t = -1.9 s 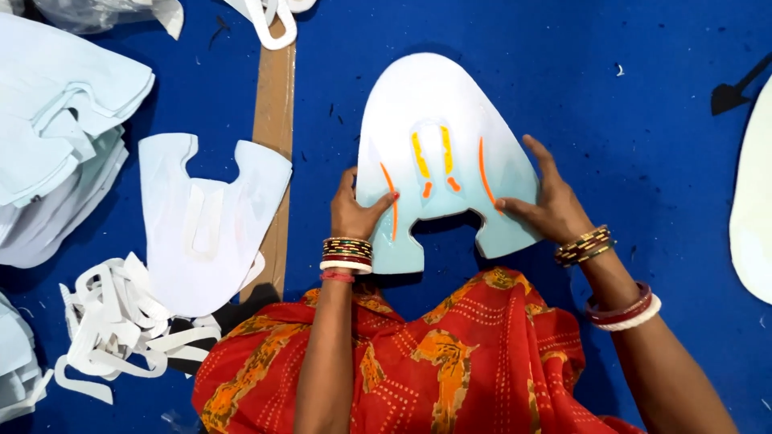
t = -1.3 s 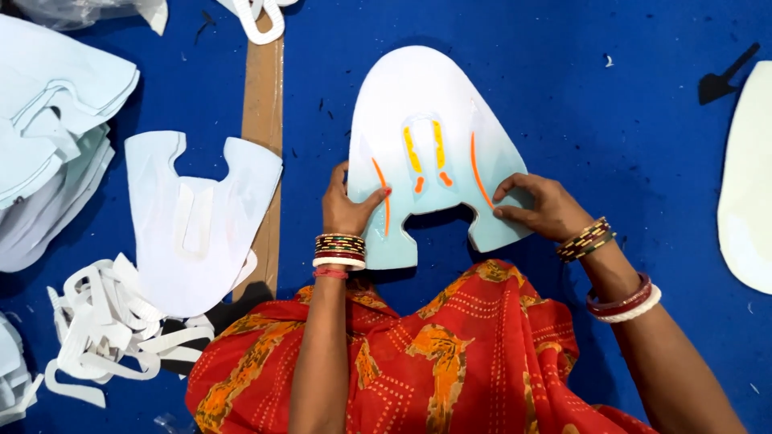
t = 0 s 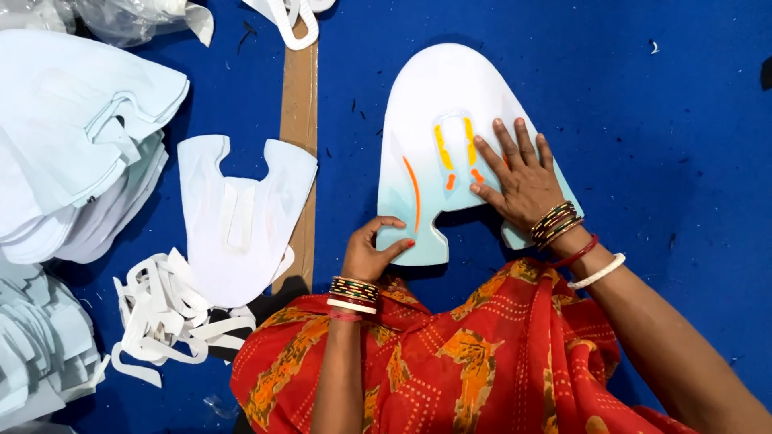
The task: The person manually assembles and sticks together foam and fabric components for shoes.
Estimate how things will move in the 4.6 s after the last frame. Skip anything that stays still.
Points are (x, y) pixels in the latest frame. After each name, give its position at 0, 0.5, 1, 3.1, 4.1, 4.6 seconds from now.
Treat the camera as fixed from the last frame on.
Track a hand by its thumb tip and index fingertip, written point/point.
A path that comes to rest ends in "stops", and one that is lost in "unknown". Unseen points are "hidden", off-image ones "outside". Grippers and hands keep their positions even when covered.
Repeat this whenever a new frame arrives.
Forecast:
white and mint printed shoe upper: (240, 219) (240, 219) (240, 219) (240, 219) (290, 248) (304, 236)
cream foam shoe cutout: outside outside outside (544, 180) (400, 303) (400, 303)
left hand: (412, 244)/(403, 230) (442, 187)/(421, 151) (450, 183)/(403, 140) (447, 431)/(442, 302) (279, 290)/(254, 296) (245, 318)/(253, 313)
right hand: (473, 189)/(479, 140) (443, 201)/(435, 157) (397, 111)/(386, 80) (766, 179)/(746, 98) (565, 163)/(584, 130) (378, 271)/(371, 253)

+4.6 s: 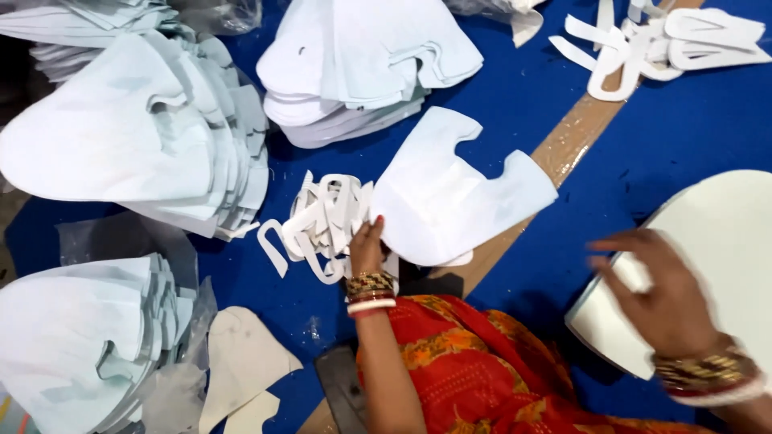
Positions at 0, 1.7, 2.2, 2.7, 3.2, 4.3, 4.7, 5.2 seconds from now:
white and mint printed shoe upper: (449, 199) outside (767, 332) (649, 287) (668, 266) (660, 268) (660, 273) (669, 271)
left hand: (381, 218)/(384, 220) (358, 280)/(333, 276) (645, 359)/(635, 292) (685, 327)/(679, 298) (608, 271)/(596, 223) (604, 286)/(595, 241) (604, 286)/(598, 240) (608, 285)/(600, 233)
right hand: (594, 265)/(599, 247) outside outside (747, 383)/(652, 333) outside (729, 347)/(760, 332) (724, 345)/(765, 329) (707, 379)/outside

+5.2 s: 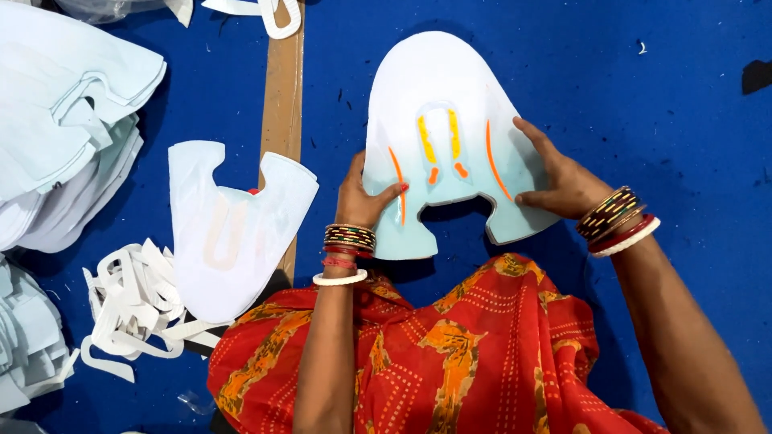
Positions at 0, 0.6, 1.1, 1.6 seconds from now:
left hand: (408, 188)/(376, 149) (397, 223)/(392, 195) (401, 227)/(390, 207) (445, 188)/(408, 146)
right hand: (516, 204)/(520, 117) (519, 201)/(511, 152) (516, 211)/(515, 161) (506, 177)/(538, 130)

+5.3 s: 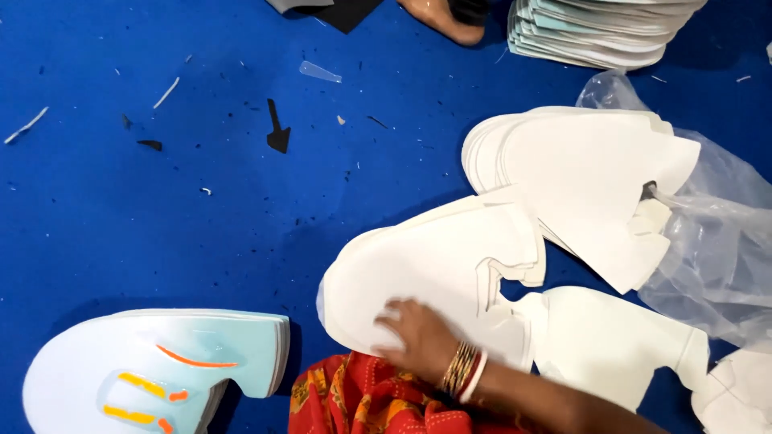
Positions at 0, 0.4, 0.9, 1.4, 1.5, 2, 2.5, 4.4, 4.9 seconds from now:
stack of cream foam cutouts: (428, 277) (428, 277) (425, 311) (428, 306) (434, 302) (428, 307) (433, 308) (394, 287) (402, 285)
left hand: (276, 428)/(262, 385) (330, 378)/(300, 359) (343, 385)/(327, 355) (364, 373)/(330, 355) (360, 371)/(334, 353) (357, 368)/(348, 353) (394, 350)/(377, 320) (354, 357)/(332, 337) (365, 305)/(326, 313)
right hand: (386, 345)/(384, 310) (458, 264)/(459, 245) (385, 385)/(364, 340) (384, 362)/(382, 319) (370, 372)/(369, 325) (374, 377)/(375, 316) (381, 349)/(376, 319) (698, 279)/(687, 266) (473, 277)/(477, 248)

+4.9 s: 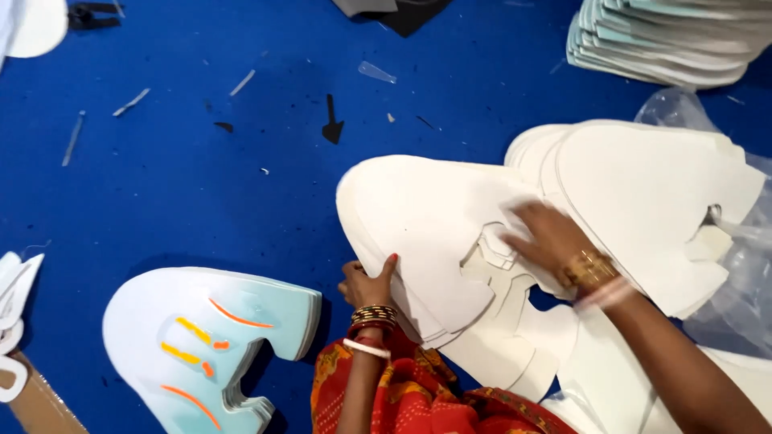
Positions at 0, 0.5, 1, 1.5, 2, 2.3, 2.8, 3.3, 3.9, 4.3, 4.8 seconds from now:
stack of cream foam cutouts: (432, 241) (481, 273) (467, 289) (469, 301) (362, 219) (364, 216) (370, 223) (417, 216) (331, 232) stops
stack of cream foam cutouts: (639, 203) (639, 203) (639, 203) (639, 203) (639, 203) (611, 190) (626, 162) (545, 201) hidden hidden hidden
left hand: (396, 259)/(360, 263) (474, 333)/(450, 291) (436, 326)/(394, 310) (418, 316)/(380, 298) (321, 244)/(314, 247) (329, 256)/(314, 255) (343, 266)/(319, 261) (369, 251)/(364, 246) (192, 425)/outside (193, 411)/(131, 421) (217, 402)/(156, 411)
right hand: (502, 239)/(511, 214) (452, 205)/(461, 189) (454, 260)/(458, 212) (453, 271)/(446, 243) (521, 223)/(532, 162) (613, 265)/(605, 209) (622, 232)/(638, 176) (437, 273)/(420, 219) (248, 336)/(262, 293) (197, 392)/(185, 334) (152, 324)/(158, 281)

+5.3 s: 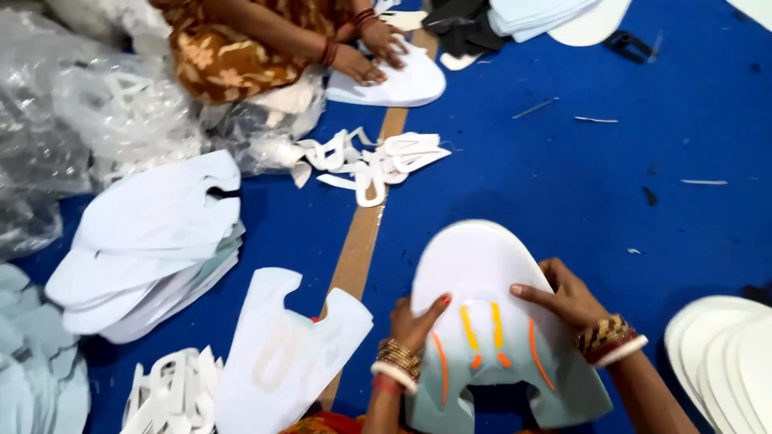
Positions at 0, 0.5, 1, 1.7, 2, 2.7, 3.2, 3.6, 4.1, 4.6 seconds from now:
stack of assembled shoe uppers: (489, 325) (510, 327) (723, 171) (748, 187) (748, 187) (748, 187) (748, 187) hidden hidden hidden
cream foam shoe cutout: hidden hidden hidden outside outside (675, 317) (508, 329) (466, 338) stops
white and mint printed shoe upper: (283, 356) (283, 356) (283, 356) (283, 356) (283, 356) (283, 356) (283, 356) (283, 356) (302, 357) (270, 430)
left hand: (451, 301)/(430, 292) (425, 312)/(423, 298) (294, 347)/(280, 331) (381, 338)/(378, 323) (580, 380)/(587, 370) (510, 338)/(496, 310) (452, 360)/(439, 335) (351, 355)/(336, 345) (269, 389)/(269, 384) (343, 403)/(332, 392)
right hand: (519, 290)/(536, 274) (551, 340)/(561, 289) (720, 224)/(723, 204) (706, 343)/(729, 329) (710, 378)/(743, 357) (759, 293)/(752, 286) (511, 359)/(517, 322) (529, 342)/(542, 306) (490, 313)/(492, 292) (341, 416)/(325, 389)

